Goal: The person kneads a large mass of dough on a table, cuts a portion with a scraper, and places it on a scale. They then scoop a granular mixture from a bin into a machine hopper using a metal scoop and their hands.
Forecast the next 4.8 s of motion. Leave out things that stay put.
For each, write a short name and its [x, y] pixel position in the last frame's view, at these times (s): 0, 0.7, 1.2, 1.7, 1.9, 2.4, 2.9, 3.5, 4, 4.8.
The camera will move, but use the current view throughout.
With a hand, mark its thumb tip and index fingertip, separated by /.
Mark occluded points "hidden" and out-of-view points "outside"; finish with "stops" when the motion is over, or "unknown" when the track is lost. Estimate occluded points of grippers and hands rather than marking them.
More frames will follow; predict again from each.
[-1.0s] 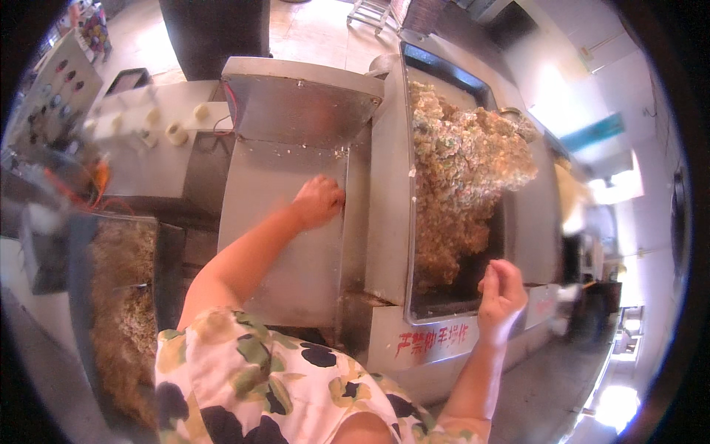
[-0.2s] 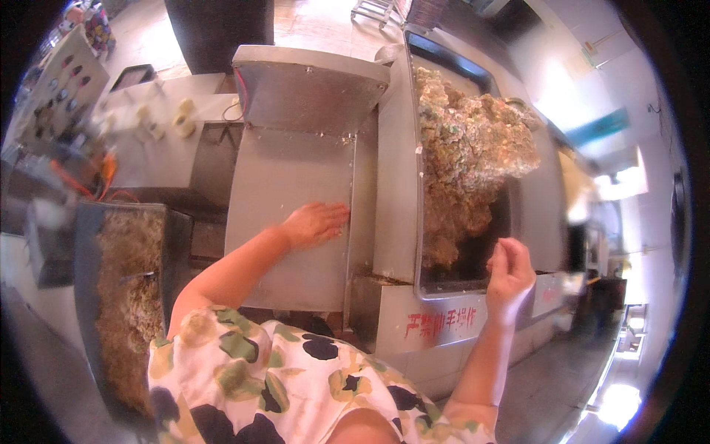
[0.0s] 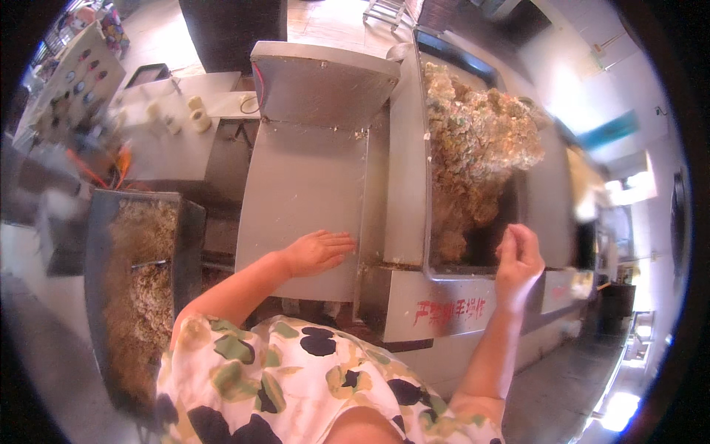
small clump of granular filling crumbs: hidden [344, 247] [338, 205] [269, 169] [238, 176] hidden hidden hidden hidden hidden
left hand: [336, 261]/[347, 240] [345, 259]/[333, 219] [343, 214]/[340, 207] [269, 171]/[261, 165] [248, 176]/[243, 180] [215, 263]/[221, 274] [485, 171]/[479, 165] [448, 162]/[451, 146] [559, 210]/[548, 179] [492, 178]/[492, 139]
right hand: [509, 233]/[509, 229] [507, 231]/[508, 228] [505, 230]/[506, 227] [506, 231]/[506, 228] [503, 229]/[504, 226] [502, 221]/[505, 217] [503, 215]/[506, 214] [510, 211]/[508, 209] [566, 208]/[544, 159] [595, 238]/[569, 187]

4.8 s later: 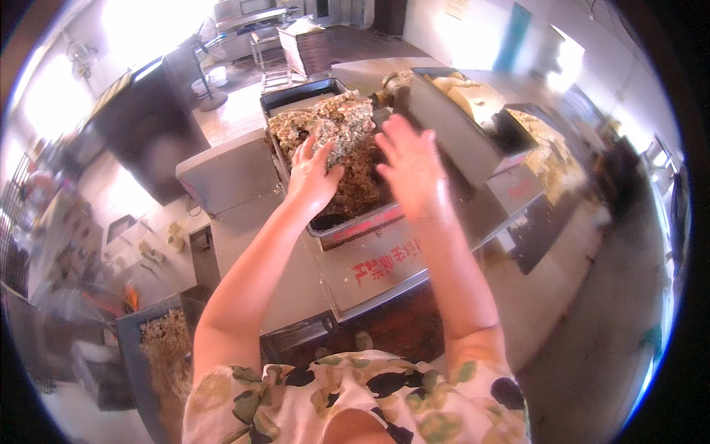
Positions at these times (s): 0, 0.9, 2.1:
left hand: [347, 163]/[334, 140] [319, 190]/[322, 174] [342, 186]/[334, 184]
right hand: [436, 130]/[399, 120] [428, 201]/[448, 187] [406, 234]/[392, 226]

